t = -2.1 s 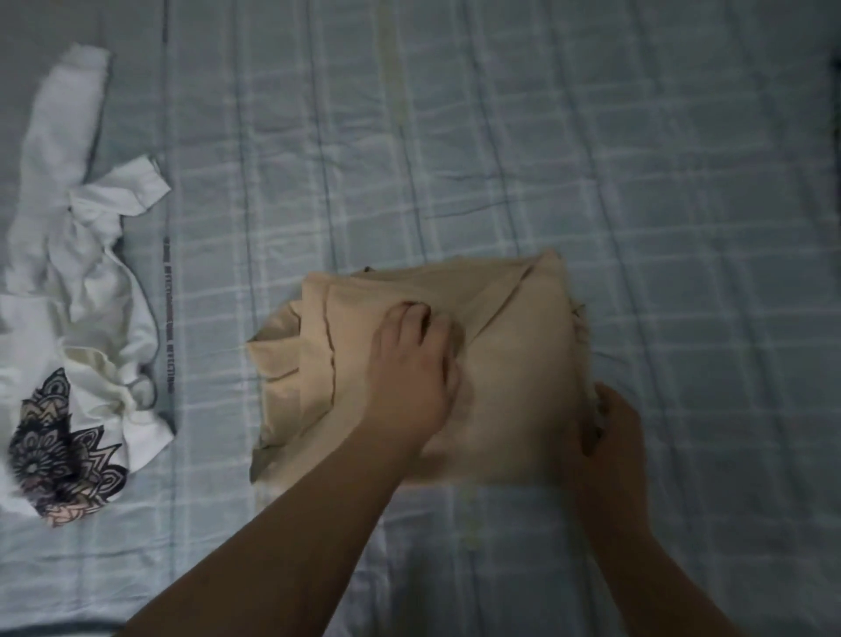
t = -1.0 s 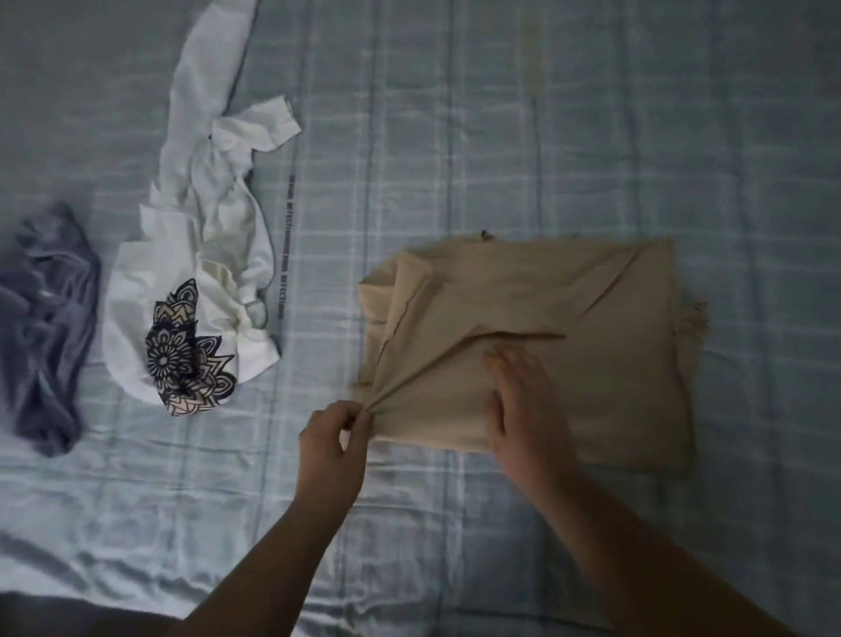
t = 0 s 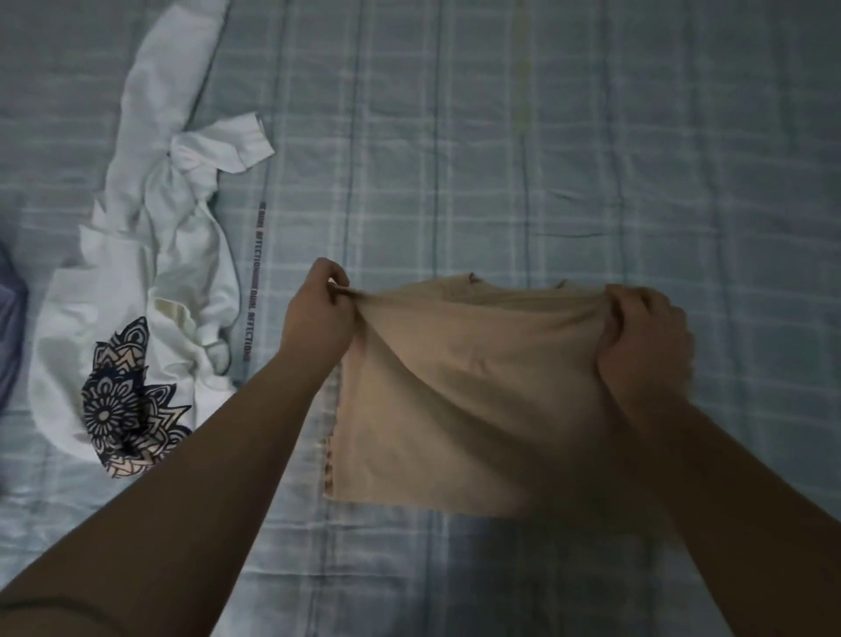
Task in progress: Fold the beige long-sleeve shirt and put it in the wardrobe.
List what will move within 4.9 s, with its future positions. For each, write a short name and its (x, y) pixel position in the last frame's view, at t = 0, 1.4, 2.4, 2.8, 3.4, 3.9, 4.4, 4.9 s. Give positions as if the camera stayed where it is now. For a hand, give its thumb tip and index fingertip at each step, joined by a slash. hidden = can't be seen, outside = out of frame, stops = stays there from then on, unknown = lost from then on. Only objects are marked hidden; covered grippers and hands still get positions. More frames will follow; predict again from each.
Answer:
beige long-sleeve shirt: (499, 401) (512, 391) (513, 356) (509, 360) (413, 366) (398, 374) (412, 375) (409, 379)
left hand: (334, 302)/(347, 288) (426, 349)/(422, 308) (700, 368)/(683, 359) (681, 338)/(671, 330) (349, 309)/(386, 269) (336, 319)/(336, 279) (399, 415)/(404, 370) (378, 492)/(389, 439)
right hand: (616, 321)/(617, 294) (609, 364)/(621, 325) (649, 468)/(673, 477) (633, 491)/(661, 497) (331, 473)/(325, 437) (369, 457)/(368, 420) (437, 424)/(451, 376) (437, 501)/(431, 447)

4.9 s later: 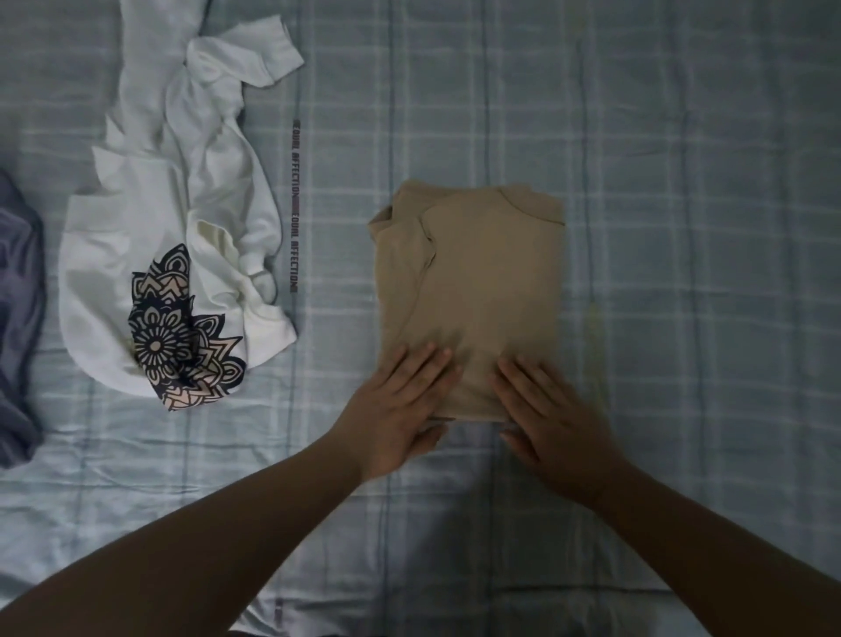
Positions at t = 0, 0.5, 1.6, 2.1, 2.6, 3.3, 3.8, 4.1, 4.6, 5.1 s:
beige long-sleeve shirt: (470, 305) (471, 310) (485, 284) (472, 304) (483, 297) (479, 300) (482, 303) (487, 299) (531, 472) hidden
left hand: (444, 415)/(453, 364) (412, 421)/(445, 375) (414, 197)/(400, 219) (404, 274)/(393, 259) (465, 316)/(457, 273) (480, 318)/(471, 274) (401, 291)/(366, 294) (421, 263)/(381, 297) (222, 492)/(248, 379) unknown
right hand: (504, 422)/(496, 370) (540, 418)/(513, 373) (574, 240)/(559, 239) (556, 261)/(545, 261) (548, 283)/(559, 250) (496, 315)/(502, 273) (563, 298)/(563, 313) (556, 274)/(565, 301) (822, 329)/(745, 333) unknown

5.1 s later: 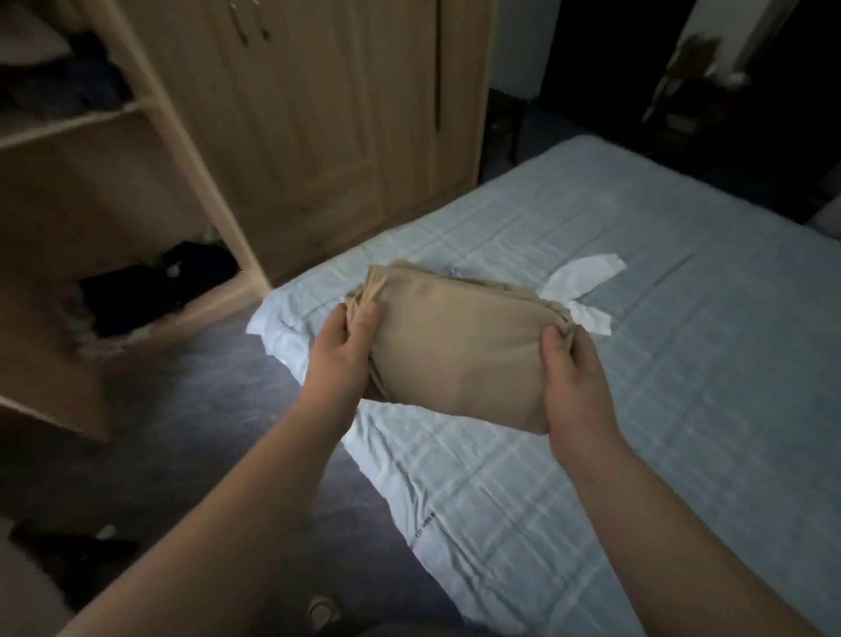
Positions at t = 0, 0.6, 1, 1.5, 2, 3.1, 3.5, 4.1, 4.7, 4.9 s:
beige long-sleeve shirt: (457, 348) outside outside outside outside outside outside outside hidden hidden
left hand: (370, 297)/(380, 298) outside outside outside outside outside outside (21, 110)/(30, 100) (184, 184)/(206, 162) (230, 219)/(256, 195)
right hand: (548, 325)/(536, 317) (17, 215)/(15, 221) outside outside outside outside outside (49, 108)/(67, 91) (185, 214)/(220, 199) (224, 249)/(260, 235)

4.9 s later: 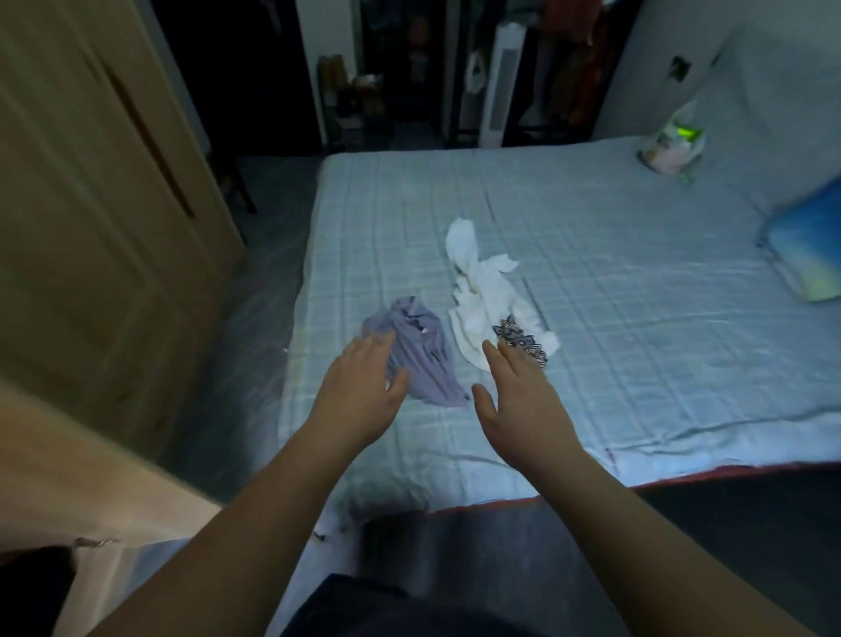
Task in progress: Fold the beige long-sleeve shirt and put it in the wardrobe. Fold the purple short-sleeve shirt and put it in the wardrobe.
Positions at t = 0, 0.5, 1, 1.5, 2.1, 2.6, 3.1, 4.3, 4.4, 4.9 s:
purple short-sleeve polo shirt: (418, 349) (418, 349) (418, 349) (412, 354) (412, 340) (417, 315) (439, 277) (545, 246) (533, 248) (453, 262)
left hand: (403, 369)/(386, 329) (416, 328)/(402, 309) (414, 336)/(413, 325) (414, 360)/(415, 352) (409, 365)/(405, 361) (415, 310)/(421, 298) (462, 216)/(449, 206) (634, 65)/(619, 64) (619, 70)/(615, 62) (573, 47)/(562, 37)
right hand: (477, 382)/(490, 340) (474, 334)/(481, 309) (454, 354)/(457, 344) (452, 382)/(455, 374) (471, 354)/(463, 335) (432, 296)/(430, 305) (470, 187)/(467, 192) (583, 225)/(577, 212) (581, 218)/(583, 215) (501, 248)/(495, 234)

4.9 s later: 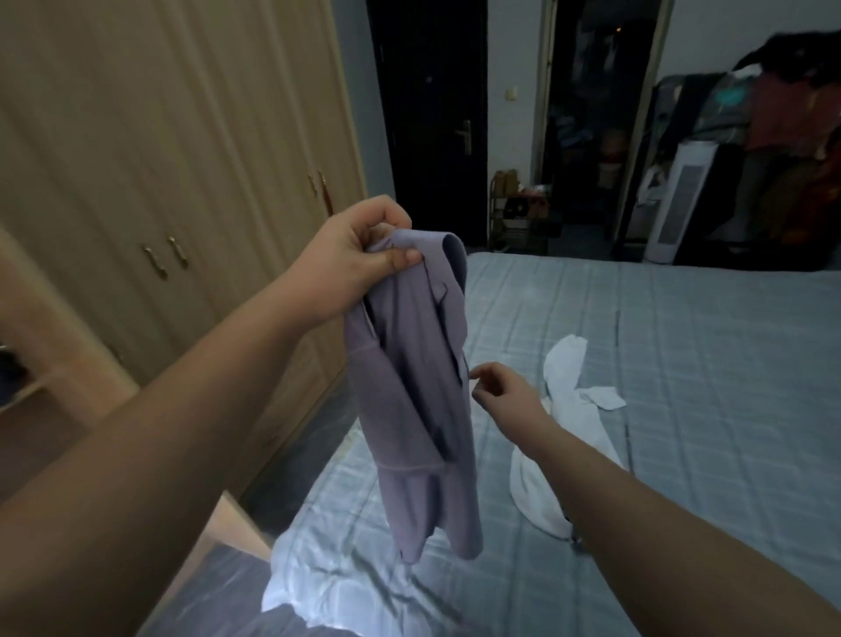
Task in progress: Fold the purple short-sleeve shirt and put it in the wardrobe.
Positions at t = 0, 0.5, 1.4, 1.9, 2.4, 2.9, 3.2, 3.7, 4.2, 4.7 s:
purple short-sleeve polo shirt: (418, 394) (263, 472) (385, 498) (460, 493) (492, 487) (504, 500) (499, 495) (491, 511) (490, 517) (490, 522)
left hand: (425, 246)/(412, 238) (200, 322)/(187, 299) (242, 390)/(240, 388) (360, 357)/(366, 363) (434, 383)/(436, 387) (452, 402)/(449, 401) (452, 408)/(455, 400) (404, 548)/(397, 537) (380, 567)/(368, 572) (370, 570)/(367, 582)
right hand: (475, 393)/(467, 377) (386, 361)/(376, 369) (509, 349)/(512, 369) (582, 370)/(577, 377) (569, 396)/(576, 407) (571, 419)/(579, 422) (559, 426)/(565, 413) (547, 606)/(557, 588) outside outside

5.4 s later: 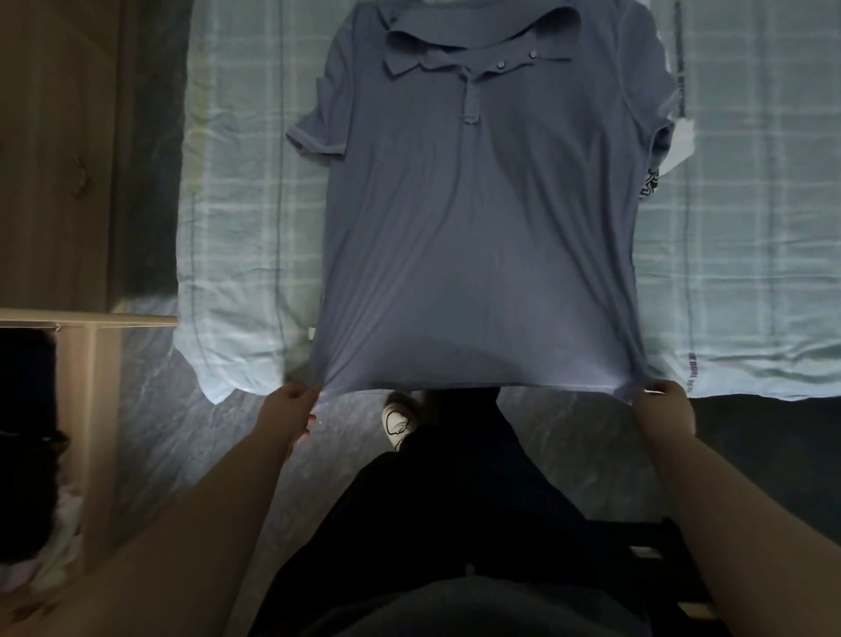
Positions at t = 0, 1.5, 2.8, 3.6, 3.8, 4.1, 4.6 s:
purple short-sleeve polo shirt: (480, 210) (493, 162) (455, 140) (445, 140) (443, 137) (463, 148) (484, 177)
left hand: (320, 385)/(318, 399) (434, 68)/(428, 36) (315, 124)/(311, 108) (251, 106)/(262, 110) (253, 92)/(261, 101) (351, 85)/(355, 59) (383, 115)/(373, 81)
right hand: (634, 392)/(643, 387) (530, 56)/(540, 27) (310, 58)/(306, 53) (307, 91)/(321, 59) (307, 78)/(317, 51) (409, 96)/(402, 51) (468, 104)/(476, 67)

